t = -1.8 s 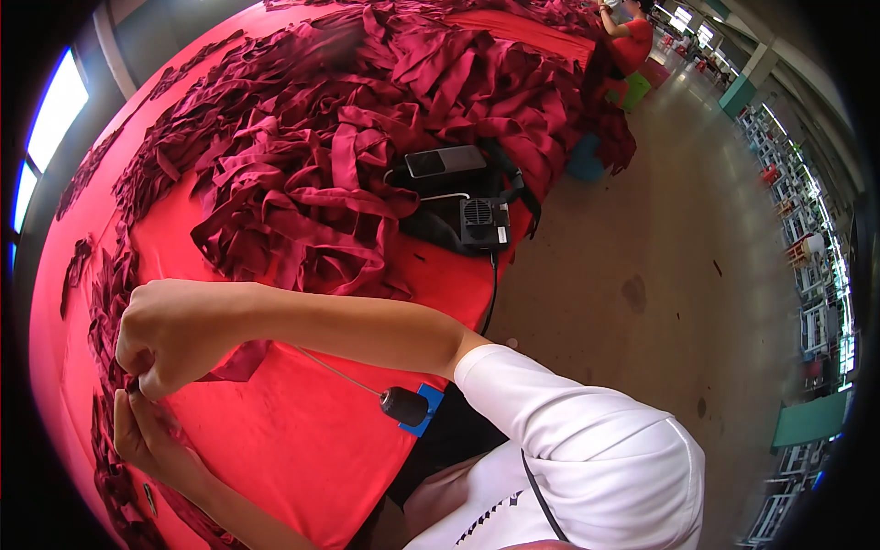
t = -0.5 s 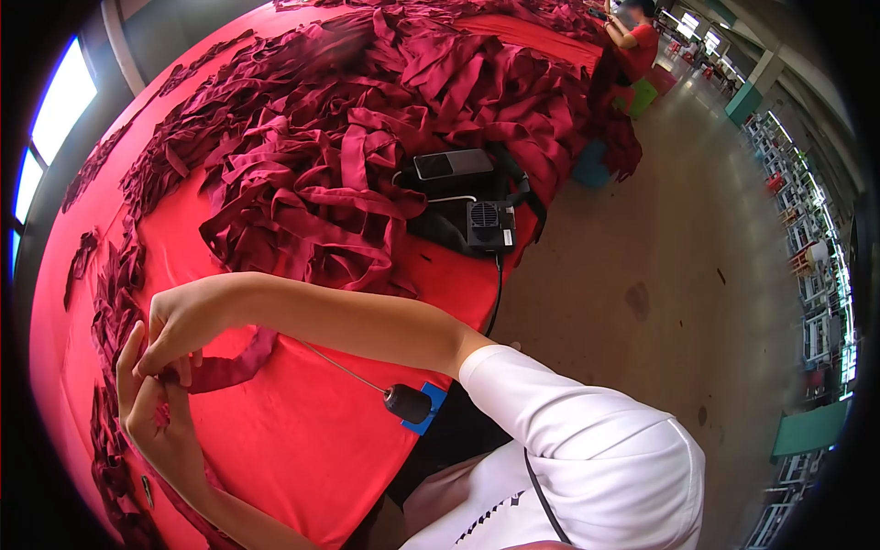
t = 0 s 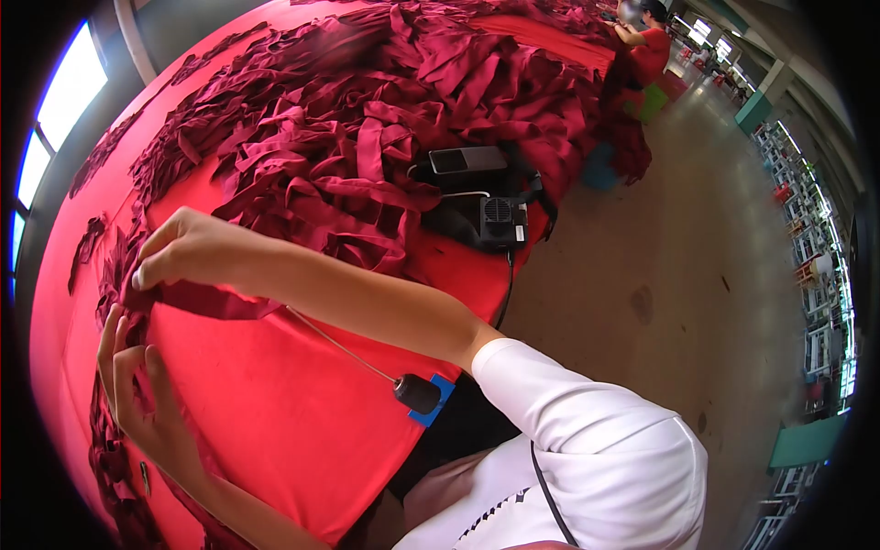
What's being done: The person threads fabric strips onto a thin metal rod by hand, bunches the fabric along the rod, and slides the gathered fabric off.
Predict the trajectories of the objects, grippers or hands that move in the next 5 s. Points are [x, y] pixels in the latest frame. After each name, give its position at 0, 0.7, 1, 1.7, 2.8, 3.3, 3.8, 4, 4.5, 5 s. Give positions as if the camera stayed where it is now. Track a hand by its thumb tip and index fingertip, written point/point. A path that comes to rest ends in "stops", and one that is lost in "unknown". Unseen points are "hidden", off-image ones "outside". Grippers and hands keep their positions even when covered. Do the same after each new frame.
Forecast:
maroon fabric strip: [206, 300] [265, 294] [273, 315] [269, 295] [282, 318] [280, 308] [290, 319] [288, 313] [295, 325] [302, 331]
left hand: [147, 349]/[148, 360] [171, 351]/[171, 358] [182, 365]/[182, 363] [274, 312]/[299, 314] [298, 336]/[308, 353] [275, 313]/[299, 324] [299, 338]/[317, 349] [275, 318]/[302, 331] [300, 337]/[318, 364] [334, 362]/[343, 389]
right hand: [142, 282]/[136, 288] [258, 270]/[252, 278] [274, 290]/[272, 299] [283, 305]/[265, 291] [308, 326]/[328, 317] [292, 300]/[300, 311] [302, 310]/[331, 311] [294, 308]/[302, 316] [311, 323]/[332, 325] [334, 349]/[362, 336]

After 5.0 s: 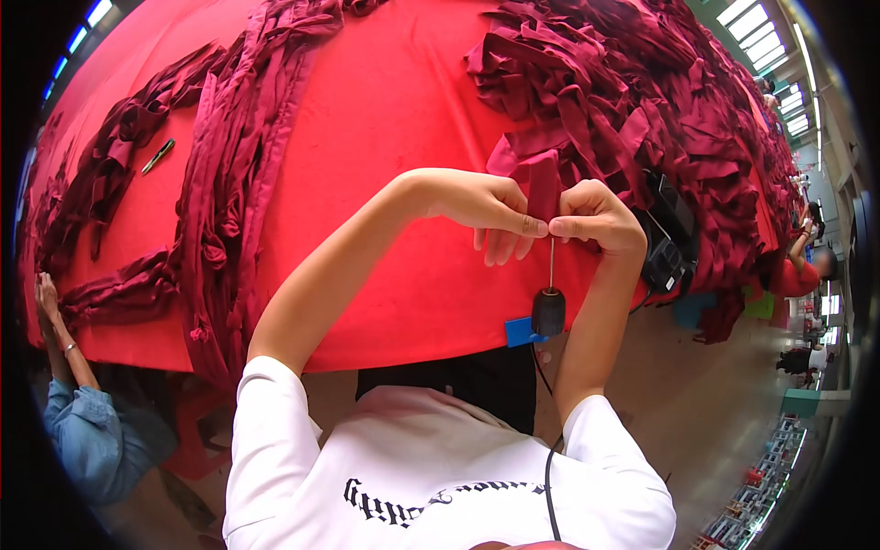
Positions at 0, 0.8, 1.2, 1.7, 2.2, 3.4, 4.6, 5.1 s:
maroon fabric strip: [540, 183] [543, 185] [542, 184] [542, 184] [539, 185] [548, 195] stops
left hand: [551, 229]/[509, 255] [544, 115]/[484, 161] [527, 78]/[540, 126] [519, 63]/[532, 92] [520, 64]/[538, 103] [545, 167]/[526, 205] [549, 176]/[516, 215] [554, 182]/[513, 217]
right hand: [552, 221]/[572, 235] [557, 169]/[536, 168] [558, 169]/[545, 179] [558, 168]/[541, 173] [554, 174]/[571, 192] [556, 173]/[553, 196] [562, 182]/[572, 211] [563, 182]/[568, 205]

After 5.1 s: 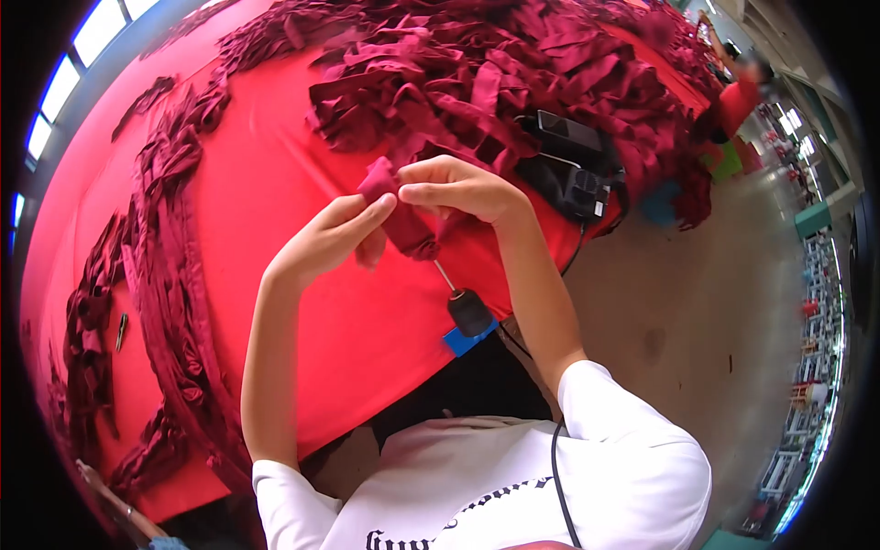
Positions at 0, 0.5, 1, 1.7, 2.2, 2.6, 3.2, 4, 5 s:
maroon fabric strip: [399, 216] [392, 208] [398, 214] [387, 205] [330, 180] [328, 173] [392, 205] [394, 205] [393, 213]
left hand: [391, 201]/[379, 251] [402, 226]/[384, 259] [422, 253]/[383, 299] [370, 166]/[306, 112] [230, 128]/[226, 125] [220, 142]/[217, 169] [405, 198]/[401, 241] [406, 216]/[394, 263] [418, 240]/[401, 281]
right hand: [401, 196]/[422, 210] [400, 214]/[409, 226] [430, 256]/[449, 262] [442, 268]/[445, 276] [440, 267]/[450, 274] [443, 267]/[444, 274] [423, 225]/[437, 244] [433, 252]/[451, 263] [442, 232]/[445, 246]

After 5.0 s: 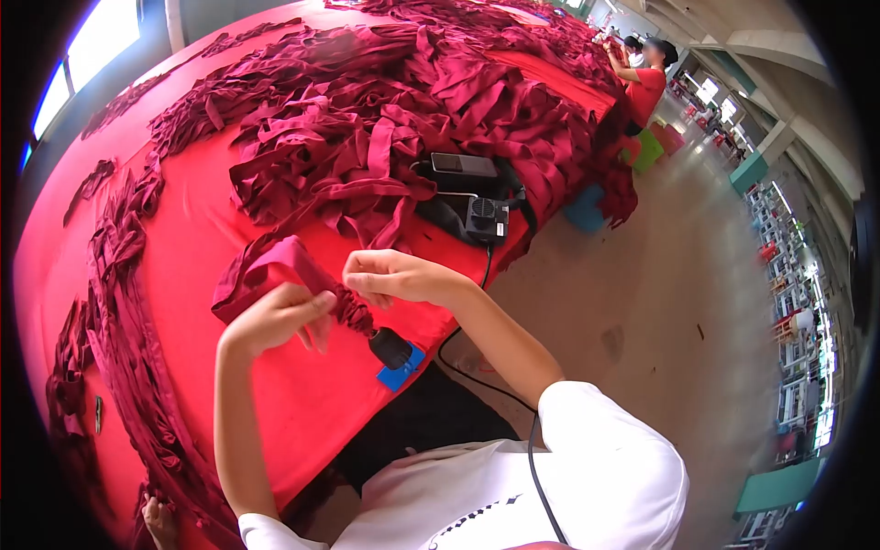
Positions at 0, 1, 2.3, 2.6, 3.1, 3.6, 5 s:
maroon fabric strip: [305, 272] [313, 276] [317, 275] [321, 284] [325, 289] stops
left hand: [329, 291]/[324, 330] [339, 301]/[331, 340] [338, 307]/[333, 339] [306, 262]/[314, 293] [317, 275]/[316, 305] [317, 284]/[317, 314] [313, 278]/[316, 311]
right hand: [347, 281]/[355, 293] [326, 276]/[339, 283] [318, 260]/[332, 268] [326, 280]/[349, 286] [326, 276]/[350, 285] [316, 264]/[320, 276] [323, 270]/[337, 275]

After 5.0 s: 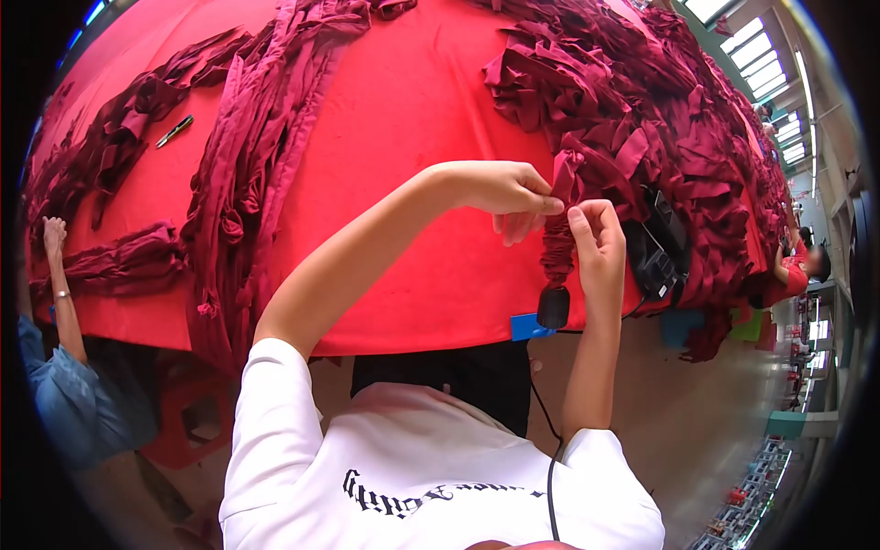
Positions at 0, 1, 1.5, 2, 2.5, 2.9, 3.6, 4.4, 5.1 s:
maroon fabric strip: [560, 227] [563, 214] [558, 206] [559, 210] [559, 241] [556, 241] [565, 222] [562, 220] [559, 237]
left hand: [566, 206]/[532, 229] [575, 158]/[573, 162] [556, 164]/[545, 163] [549, 196]/[541, 191] [546, 240]/[539, 234] [539, 254]/[521, 248] [577, 177]/[576, 193] [579, 175]/[580, 200] [587, 216]/[553, 240]
right hand: [574, 208]/[575, 220] [565, 218]/[574, 227] [570, 220]/[577, 227] [574, 218]/[579, 226] [571, 245]/[574, 255] [569, 248]/[573, 259] [582, 162]/[578, 177] [591, 158]/[584, 170] [571, 166]/[569, 180]

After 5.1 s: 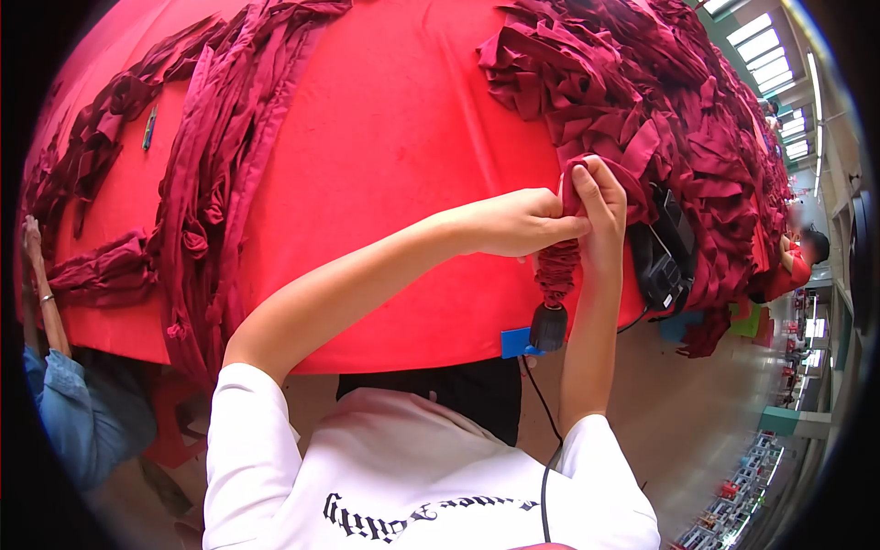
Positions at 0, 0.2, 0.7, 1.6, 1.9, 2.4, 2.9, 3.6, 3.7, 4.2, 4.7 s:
maroon fabric strip: [560, 250] [565, 228] [560, 259] [568, 214] [558, 252] [557, 259] [563, 222] [564, 242] [569, 241] stops
left hand: [593, 228]/[552, 252] [587, 186]/[575, 212] [586, 235]/[544, 260] [592, 180]/[575, 203] [591, 244]/[550, 266] [584, 245]/[539, 256] [572, 170]/[560, 180] [561, 217]/[541, 225] [563, 196]/[550, 210] [572, 191]/[551, 209] [566, 186]/[539, 204]
right hand: [577, 167]/[574, 182] [608, 148]/[599, 159] [581, 172]/[582, 191] [623, 154]/[613, 170] [583, 163]/[584, 184] [570, 179]/[562, 180] [572, 142]/[567, 150] [562, 181]/[555, 203] [565, 177]/[555, 198] [577, 182]/[563, 209] [570, 178]/[560, 201]

